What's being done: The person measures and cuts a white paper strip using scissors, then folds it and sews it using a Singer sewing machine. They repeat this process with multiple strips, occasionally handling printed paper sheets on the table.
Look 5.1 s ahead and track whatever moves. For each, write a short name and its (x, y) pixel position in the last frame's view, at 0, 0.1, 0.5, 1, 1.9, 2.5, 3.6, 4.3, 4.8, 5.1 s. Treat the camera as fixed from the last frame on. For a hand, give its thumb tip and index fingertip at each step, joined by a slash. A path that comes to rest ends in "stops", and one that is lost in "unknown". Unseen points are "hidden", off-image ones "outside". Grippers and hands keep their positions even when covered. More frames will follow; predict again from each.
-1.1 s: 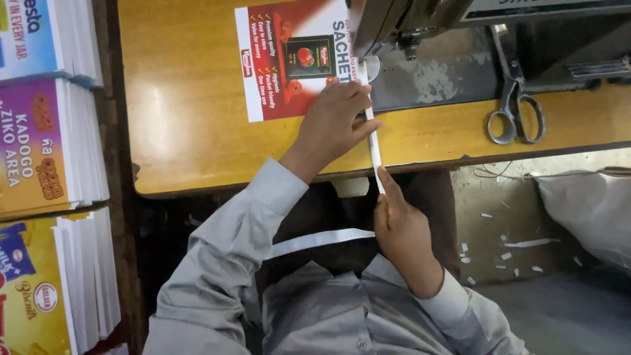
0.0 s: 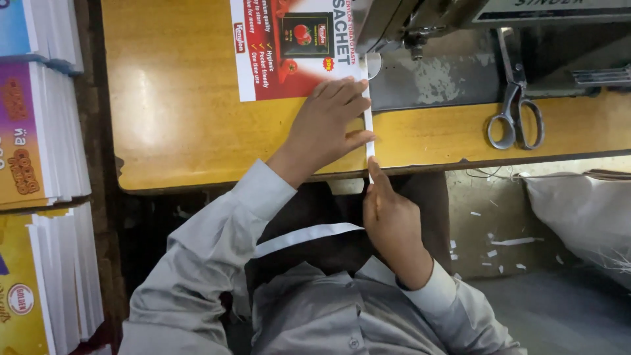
red tomato sachet flyer: (294, 39) (295, 35) (289, 26) (289, 35) stops
blue and yellow Zesta flyer: (14, 27) (14, 27) (14, 27) (14, 27) outside (299, 158) (306, 155) (303, 145) (301, 123) (301, 116)
left hand: (378, 134)/(370, 105) (378, 130)/(369, 100) (380, 128)/(368, 95) (338, 138)/(340, 112) outside (371, 205)/(365, 207) (364, 140)/(378, 113) (378, 148)/(366, 119) (372, 127)/(366, 97) (366, 123)/(363, 96)
right hand: (374, 190)/(371, 160) (374, 187)/(371, 156) (371, 183)/(368, 151) (374, 196)/(378, 165) (375, 203)/(377, 170) (384, 196)/(381, 167) (376, 202)/(377, 171) (371, 195)/(365, 167) (371, 179)/(371, 152) (374, 193)/(375, 164)

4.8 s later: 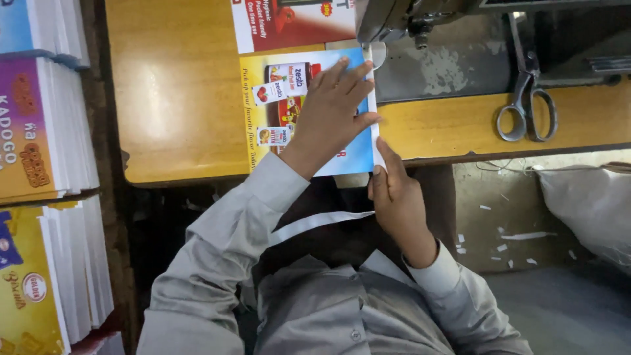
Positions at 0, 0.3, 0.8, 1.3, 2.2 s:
blue and yellow Zesta flyer: (306, 113) (303, 106) (307, 108) (305, 101) (297, 55)
long white strip: (376, 138) (375, 140) (375, 140) (375, 138) (371, 93)
left hand: (378, 117)/(372, 86) (373, 112)/(369, 84) (384, 147)/(374, 117) (380, 153)/(379, 132) (359, 109)/(367, 102)
right hand: (378, 170)/(378, 142) (381, 184)/(381, 155) (382, 198)/(376, 167) (382, 190)/(373, 162) (379, 130)/(373, 106)

